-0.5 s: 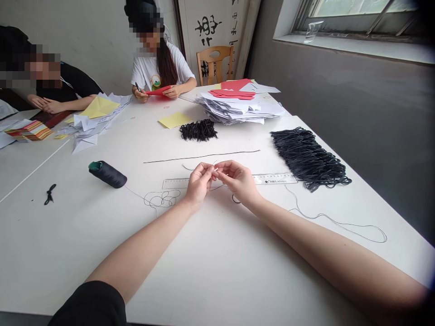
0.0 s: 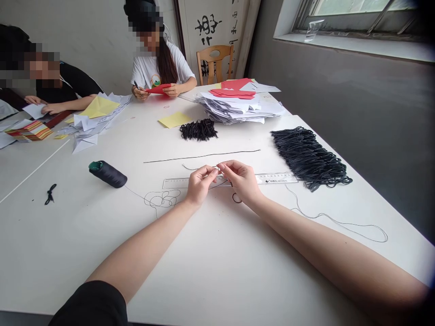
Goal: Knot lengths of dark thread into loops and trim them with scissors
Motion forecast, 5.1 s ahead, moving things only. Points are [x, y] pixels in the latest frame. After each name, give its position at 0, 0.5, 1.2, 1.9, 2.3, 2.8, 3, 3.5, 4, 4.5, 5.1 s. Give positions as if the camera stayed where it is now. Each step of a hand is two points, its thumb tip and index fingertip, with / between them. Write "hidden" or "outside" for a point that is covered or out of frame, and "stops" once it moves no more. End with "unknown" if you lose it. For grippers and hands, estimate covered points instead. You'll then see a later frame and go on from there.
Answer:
thin dark thread: [217, 170] [217, 170] [218, 170] [217, 170] [218, 170] [217, 170] [224, 169] [274, 146] [223, 173] [231, 172] [250, 175]
left hand: [218, 170]/[219, 176] [218, 169]/[219, 175] [220, 170]/[219, 179] [218, 168]/[218, 174] [221, 170]/[222, 173] [220, 169]/[221, 172] [220, 169]/[217, 175] [229, 177]/[224, 184] [225, 174]/[221, 181] [229, 179]/[229, 184] [238, 203]/[237, 204]
right hand: [219, 164]/[219, 170] [220, 164]/[215, 168] [218, 165]/[218, 171] [218, 166]/[212, 167] [218, 167]/[211, 170] [219, 163]/[221, 170] [233, 146]/[238, 154] [415, 50]/[429, 64] [233, 160]/[232, 165] [234, 160]/[237, 163] [265, 132]/[262, 137]

